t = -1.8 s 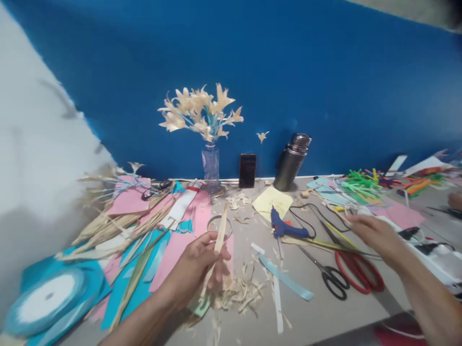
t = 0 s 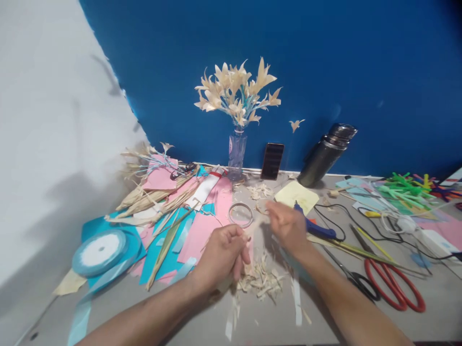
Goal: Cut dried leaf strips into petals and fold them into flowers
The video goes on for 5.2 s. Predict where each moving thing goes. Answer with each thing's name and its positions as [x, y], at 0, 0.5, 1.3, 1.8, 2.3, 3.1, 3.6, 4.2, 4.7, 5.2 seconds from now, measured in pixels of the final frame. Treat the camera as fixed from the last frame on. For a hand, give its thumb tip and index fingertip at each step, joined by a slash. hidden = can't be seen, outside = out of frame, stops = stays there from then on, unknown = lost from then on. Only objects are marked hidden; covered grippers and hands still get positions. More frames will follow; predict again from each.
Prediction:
pale dried leaf strip: [250, 231] [235, 220] [238, 229] [241, 241] [234, 233] [238, 232] [242, 234] [237, 237] [242, 214] [238, 233]
thin wooden stick: [263, 210] [236, 227] [255, 192] [230, 223] [232, 228] [265, 189] [238, 218] [288, 178] [256, 207] [251, 231]
left hand: [249, 234]/[245, 249] [241, 222]/[238, 231] [244, 227]/[244, 242] [246, 235]/[246, 247] [244, 224]/[240, 234] [243, 224]/[241, 241] [249, 235]/[249, 239] [249, 228]/[244, 235] [239, 222]/[233, 219] [228, 231]/[232, 229]
right hand: [273, 209]/[264, 210] [251, 234]/[242, 208] [275, 203]/[268, 193] [251, 228]/[243, 228] [246, 238]/[237, 219] [275, 199]/[267, 196] [247, 227]/[247, 241] [288, 188]/[281, 193] [253, 225]/[256, 228] [258, 242]/[265, 243]

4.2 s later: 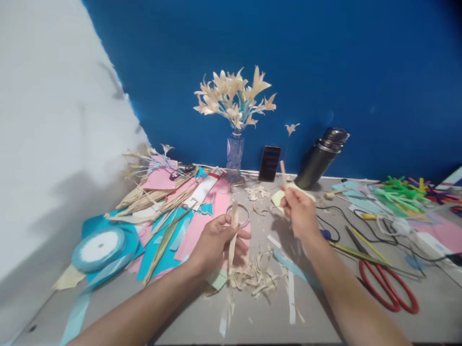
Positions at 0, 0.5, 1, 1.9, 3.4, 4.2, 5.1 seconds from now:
pale dried leaf strip: [234, 234] [240, 212] [236, 231] [239, 201] [235, 203] [246, 222] [244, 237]
thin wooden stick: [284, 177] [253, 205] [248, 229] [243, 215] [260, 196] [282, 177] [232, 216]
left hand: [246, 225]/[241, 232] [236, 219]/[231, 217] [225, 228]/[230, 227] [236, 220]/[238, 223] [238, 219]/[239, 220] [248, 229]/[245, 245] [245, 229]/[244, 244]
right hand: [284, 187]/[278, 192] [250, 222]/[254, 226] [255, 239]/[263, 241] [258, 217]/[254, 224] [262, 211]/[252, 204] [285, 193]/[280, 192] [248, 225]/[240, 218]

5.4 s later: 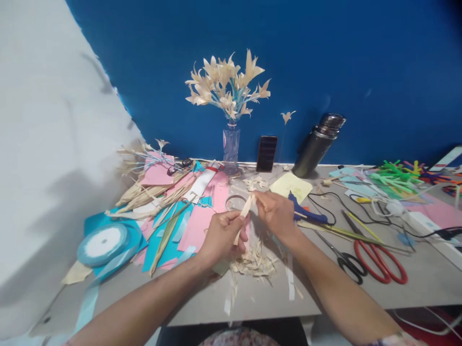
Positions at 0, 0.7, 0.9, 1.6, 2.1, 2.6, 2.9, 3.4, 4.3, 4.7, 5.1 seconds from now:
pale dried leaf strip: [245, 210] [246, 223] [243, 218] [243, 217] [240, 214] [240, 228] [249, 229] [243, 206] [237, 203] [198, 221] [215, 215]
thin wooden stick: [251, 193] [225, 210] [233, 205] [229, 210] [316, 155] [335, 174] [338, 185] stops
left hand: [245, 221]/[245, 232] [244, 217]/[244, 227] [245, 219]/[245, 229] [244, 218]/[244, 223] [247, 220]/[247, 225] [242, 218]/[244, 217] [233, 218]/[245, 214] [220, 197]/[224, 198] [240, 211]/[238, 221] [207, 212]/[199, 223] [222, 218]/[217, 218]
right hand: [261, 196]/[256, 197] [242, 215]/[234, 217] [250, 208]/[245, 214] [241, 215]/[235, 216] [325, 168]/[318, 165] [342, 176]/[339, 174] [260, 217]/[250, 225] [250, 219]/[248, 228] [267, 212]/[261, 217] [380, 263]/[374, 267] [349, 263]/[348, 260]

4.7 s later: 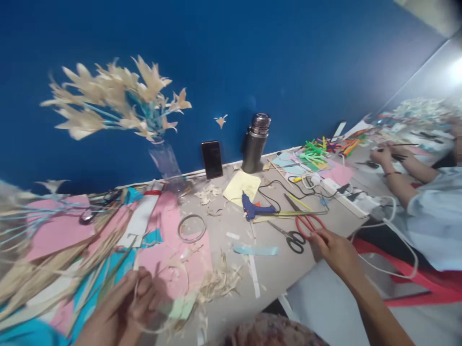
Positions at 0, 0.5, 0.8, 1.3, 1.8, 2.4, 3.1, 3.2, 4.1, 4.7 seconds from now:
pale dried leaf strip: [136, 286] [158, 269] [172, 253] [158, 253] [173, 241] [173, 250] [192, 256] [193, 250] [155, 262] [156, 260]
black-handled scissors: [287, 235] [287, 233] [304, 243] [201, 254] [190, 261] [194, 265] [228, 234] [228, 232] [199, 285] [200, 286]
left hand: [147, 269]/[139, 286] [167, 270]/[163, 269] [180, 259]/[179, 257] [165, 258]/[163, 255] [178, 246]/[174, 243] [177, 255]/[177, 250] [134, 277]/[136, 279] [166, 278]/[177, 283] [162, 254]/[161, 266] [161, 254]/[161, 264]
right hand: [313, 232]/[311, 235] [296, 240]/[295, 237] [309, 253]/[304, 250] [195, 274]/[196, 277] [189, 280]/[198, 283] [202, 269]/[198, 290] [206, 254]/[212, 246] [207, 250]/[213, 243] [197, 321]/[212, 308] [195, 326]/[213, 312]

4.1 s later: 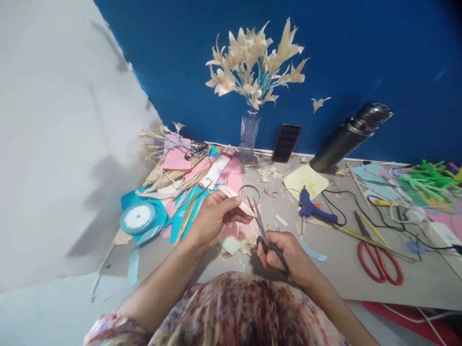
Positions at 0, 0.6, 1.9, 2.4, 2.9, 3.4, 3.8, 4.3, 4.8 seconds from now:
pale dried leaf strip: [239, 203] [239, 202] [250, 206] [259, 219] [251, 209] [246, 213] [234, 209] [246, 196] [252, 195]
black-handled scissors: [263, 236] [262, 238] [287, 215] [294, 207] [270, 230] [262, 237] [259, 238] [263, 230] [264, 227]
left hand: [246, 200]/[241, 208] [244, 199]/[239, 207] [251, 203]/[245, 213] [251, 230]/[249, 244] [248, 213]/[243, 221] [248, 213]/[245, 220] [233, 195]/[239, 206] [254, 194]/[250, 198] [256, 193]/[246, 197]
right hand: [264, 258]/[262, 258] [254, 260]/[263, 262] [263, 221]/[264, 214] [272, 216]/[274, 210] [264, 252]/[263, 245] [252, 258]/[261, 260] [252, 255]/[266, 258] [264, 240]/[280, 246] [253, 243]/[258, 246]

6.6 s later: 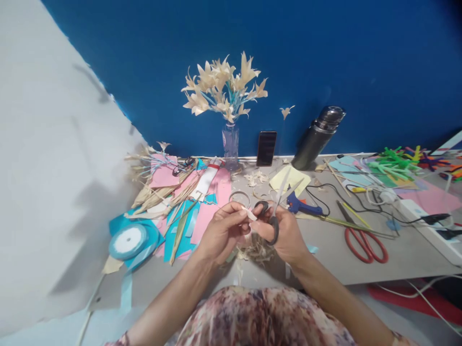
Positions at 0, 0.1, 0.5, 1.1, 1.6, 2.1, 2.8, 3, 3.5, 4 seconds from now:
pale dried leaf strip: [250, 214] [250, 215] [251, 223] [250, 227] [239, 197] [242, 198] [250, 213] [253, 219] [253, 214] [244, 206]
black-handled scissors: [274, 210] [275, 210] [271, 207] [271, 208] [249, 222] [249, 222] [277, 207] [277, 211] [280, 212] [259, 218]
left hand: [248, 213]/[244, 215] [250, 217]/[245, 218] [251, 219]/[246, 225] [248, 219]/[250, 228] [240, 198]/[237, 205] [244, 200]/[239, 208] [250, 211]/[246, 215] [252, 215]/[249, 219] [255, 215]/[250, 216] [246, 206]/[241, 212]
right hand: [250, 222]/[256, 214] [251, 220]/[257, 217] [250, 226]/[255, 218] [250, 229]/[257, 221] [245, 233]/[245, 245] [239, 234]/[248, 246] [255, 217]/[259, 212] [258, 219]/[262, 215] [258, 215]/[261, 213] [246, 229]/[251, 233]

